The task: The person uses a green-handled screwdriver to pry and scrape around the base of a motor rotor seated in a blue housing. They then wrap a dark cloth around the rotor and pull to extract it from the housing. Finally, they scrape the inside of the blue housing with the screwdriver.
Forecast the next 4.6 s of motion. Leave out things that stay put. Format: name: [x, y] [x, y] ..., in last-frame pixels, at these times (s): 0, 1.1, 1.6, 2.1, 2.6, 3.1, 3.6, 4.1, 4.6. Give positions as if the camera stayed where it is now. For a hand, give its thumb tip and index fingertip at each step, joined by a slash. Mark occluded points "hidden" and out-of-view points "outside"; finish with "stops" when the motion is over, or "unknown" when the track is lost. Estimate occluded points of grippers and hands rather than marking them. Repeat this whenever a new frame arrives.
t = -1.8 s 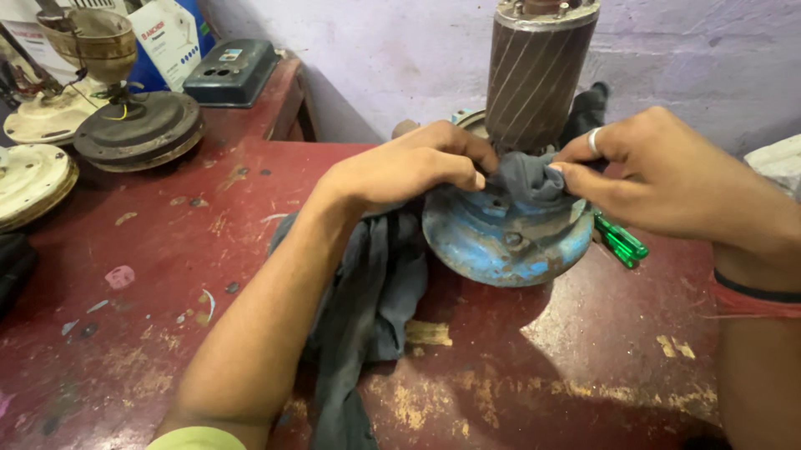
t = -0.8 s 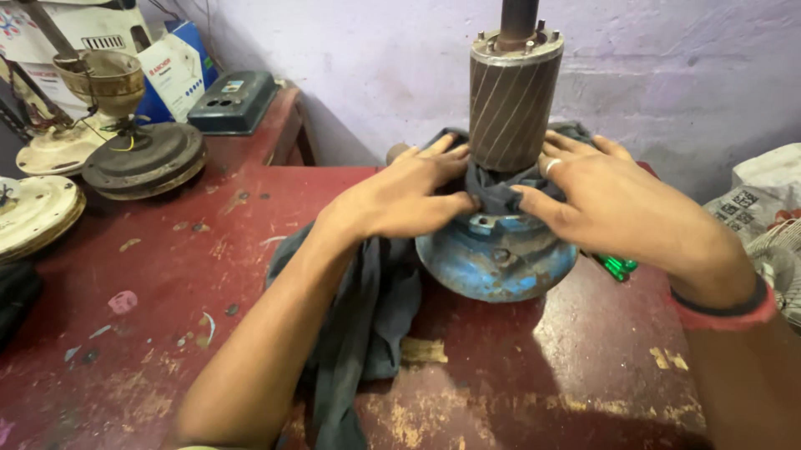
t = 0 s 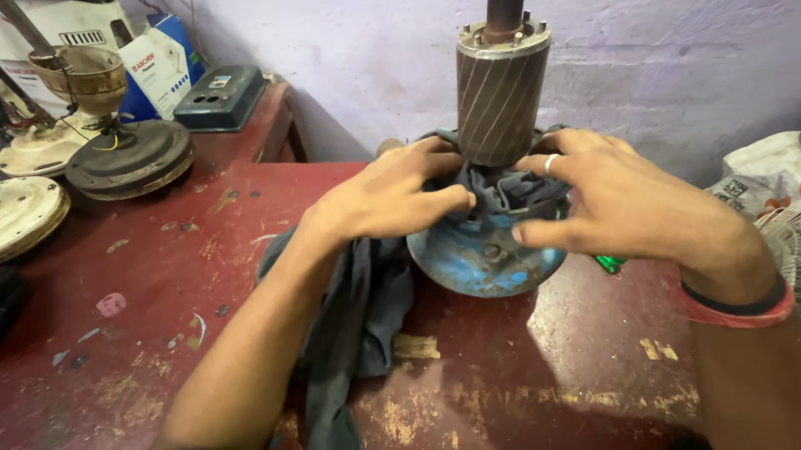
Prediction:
dark grey cloth: [357, 300] [362, 303] [355, 310] [357, 307] [363, 315] [356, 308] [360, 316] [357, 316] [339, 304]
left hand: [462, 201]/[466, 157] [463, 188]/[469, 175] [480, 180]/[474, 156] [471, 185]/[470, 170] [481, 175]/[466, 178] [486, 176]/[449, 90] [488, 167]/[452, 106] [464, 175]/[459, 116] [376, 219]/[394, 205]
right hand: [525, 239]/[522, 167] [507, 257]/[513, 167] [498, 259]/[517, 150] [541, 241]/[511, 184] [515, 178]/[517, 165] [512, 185]/[549, 115] [523, 183]/[560, 142] [533, 185]/[523, 170] [412, 310]/[412, 301]

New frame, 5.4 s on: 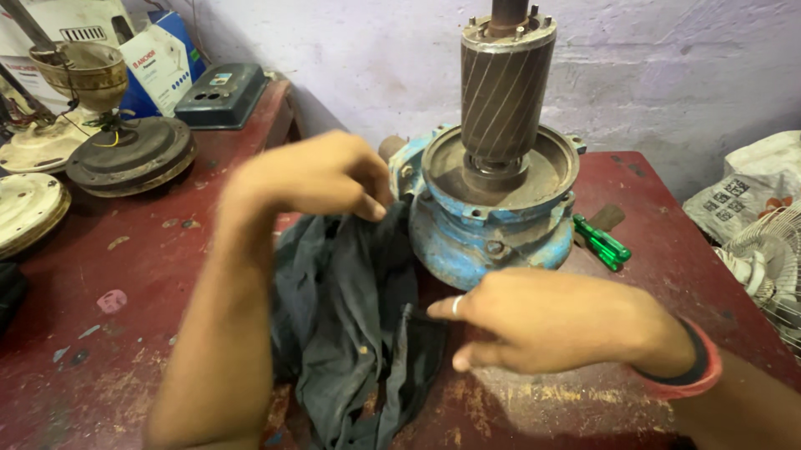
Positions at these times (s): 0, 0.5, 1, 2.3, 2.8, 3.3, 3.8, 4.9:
dark grey cloth: [350, 319] [331, 326] [384, 313] [446, 282] [443, 298] [442, 301] [444, 302] [448, 308]
left hand: [373, 216]/[378, 207] [301, 201]/[321, 205] [435, 247]/[436, 227] [432, 161]/[440, 133] [460, 206]/[461, 194] [483, 223]/[468, 162] [483, 238]/[477, 164] [501, 218]/[450, 194]
right hand: [469, 367]/[442, 318] [418, 294]/[409, 227] [499, 218]/[490, 213] [572, 109]/[569, 101] [536, 177]/[533, 161] [517, 201]/[536, 158] [497, 279]/[518, 184] [522, 204]/[530, 188]

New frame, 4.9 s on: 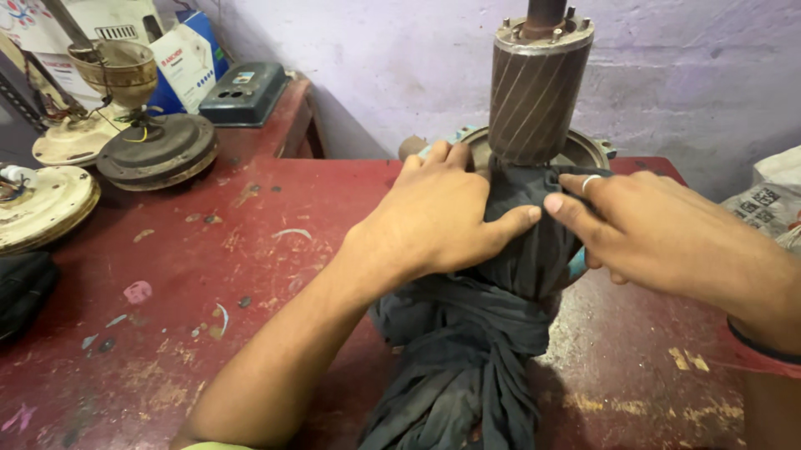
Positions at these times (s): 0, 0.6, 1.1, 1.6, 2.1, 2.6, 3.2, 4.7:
dark grey cloth: [469, 306] [478, 283] [473, 297] [488, 294] [479, 295] [479, 306] [483, 296] [474, 300]
left hand: [531, 216]/[475, 189] [474, 119]/[459, 111] [536, 220]/[492, 198] [538, 242]/[495, 162] [526, 253]/[504, 156] [548, 270]/[509, 149] [538, 260]/[491, 144] [522, 260]/[496, 154]
right hand: [551, 201]/[558, 185] [562, 121]/[568, 115] [563, 180]/[574, 162] [600, 114]/[602, 112] [579, 176]/[577, 156] [526, 201]/[552, 151] [576, 156]/[576, 144] [576, 168]/[572, 146]

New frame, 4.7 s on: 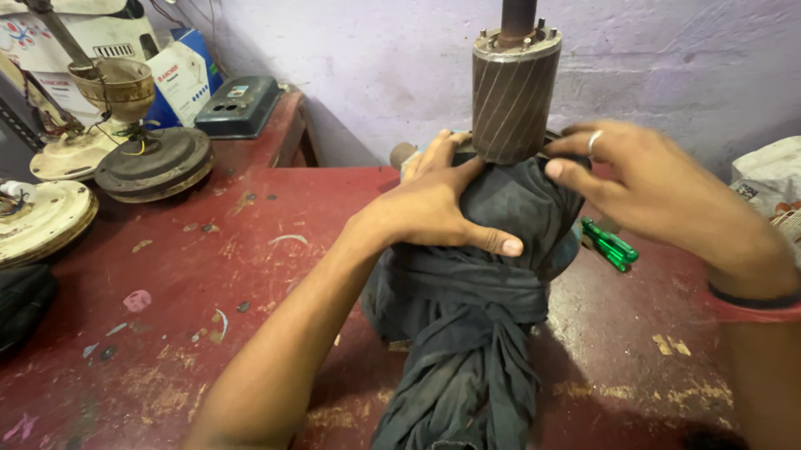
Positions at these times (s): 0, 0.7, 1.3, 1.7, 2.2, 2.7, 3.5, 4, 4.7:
dark grey cloth: [466, 297] [481, 288] [483, 292] [475, 299] [482, 305] [478, 302] [481, 280] stops
left hand: [508, 256]/[482, 160] [504, 258]/[478, 157] [505, 262]/[487, 160] [502, 272]/[478, 149] [509, 274]/[490, 163] [513, 266]/[482, 153] [473, 248]/[478, 162] [509, 267]/[483, 150] [499, 264]/[476, 154]
right hand: [553, 170]/[550, 151] [544, 136]/[554, 118] [532, 213]/[538, 166] [491, 255]/[525, 153] [520, 244]/[533, 169] [521, 250]/[535, 152] [534, 241]/[532, 170] [502, 251]/[539, 146] [523, 239]/[528, 162]

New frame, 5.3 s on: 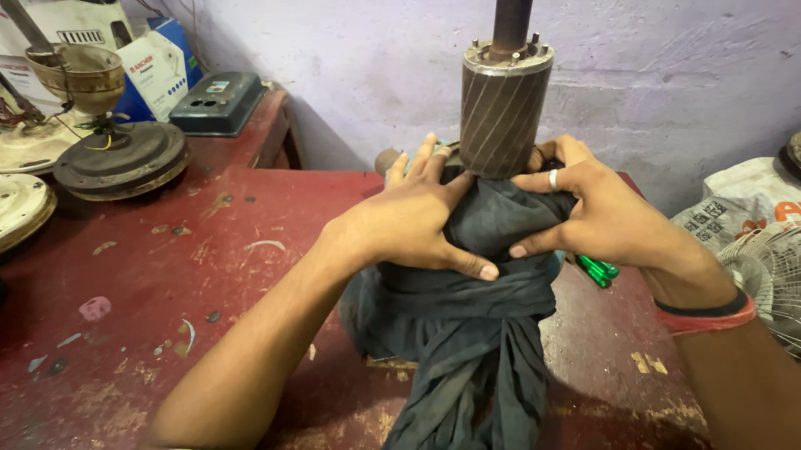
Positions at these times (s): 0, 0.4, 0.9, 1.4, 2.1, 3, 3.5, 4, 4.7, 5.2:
dark grey cloth: [466, 306] [471, 307] [472, 305] [478, 313] [466, 309] [400, 341] [348, 338] stops
blue motor housing with rotor: [497, 161] [497, 161] [497, 161] [497, 161] [497, 161] [497, 161] [497, 161] [488, 204] [482, 207] [497, 202]
left hand: [485, 286]/[465, 173] [465, 302]/[470, 214] [481, 272]/[475, 218] [496, 310]/[477, 192] [493, 281]/[469, 168] [343, 271]/[388, 260] [393, 142]/[397, 110] [428, 156]/[437, 148] [371, 174]/[362, 170] [481, 354]/[441, 274]
right hand: [520, 257]/[510, 191] [519, 255]/[505, 216] [534, 258]/[536, 190] [525, 268]/[523, 163] [514, 263]/[530, 174] [515, 397]/[466, 330] [557, 152]/[562, 128] [545, 160]/[525, 152] [539, 159]/[530, 150] [540, 154]/[524, 152]

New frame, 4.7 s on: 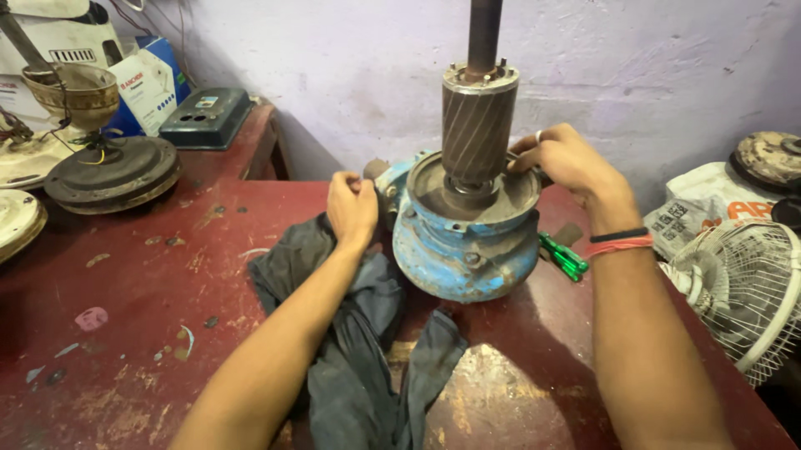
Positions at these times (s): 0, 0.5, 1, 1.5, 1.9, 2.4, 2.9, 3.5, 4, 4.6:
dark grey cloth: [354, 340] [354, 340] [213, 346] [186, 301] stops
blue motor housing with rotor: [468, 206] [477, 202] [470, 204] [469, 202] [478, 204] [462, 212] [439, 219] [430, 228] stops
left hand: [364, 179]/[354, 175] [470, 340]/[432, 269] [258, 316]/[270, 301] [476, 96]/[426, 54] [517, 115]/[490, 82] [456, 146]/[419, 104] [377, 102]/[304, 52] [346, 116]/[342, 85] [339, 122]/[339, 90] [341, 128]/[354, 99]
right hand: [519, 163]/[511, 155] [520, 158]/[506, 157] [516, 157]/[499, 153] [502, 147]/[485, 152] [505, 147]/[484, 156] [491, 145]/[465, 152] [465, 163]/[441, 154] [451, 147]/[437, 172] [434, 159]/[416, 178] [377, 172]/[359, 185]

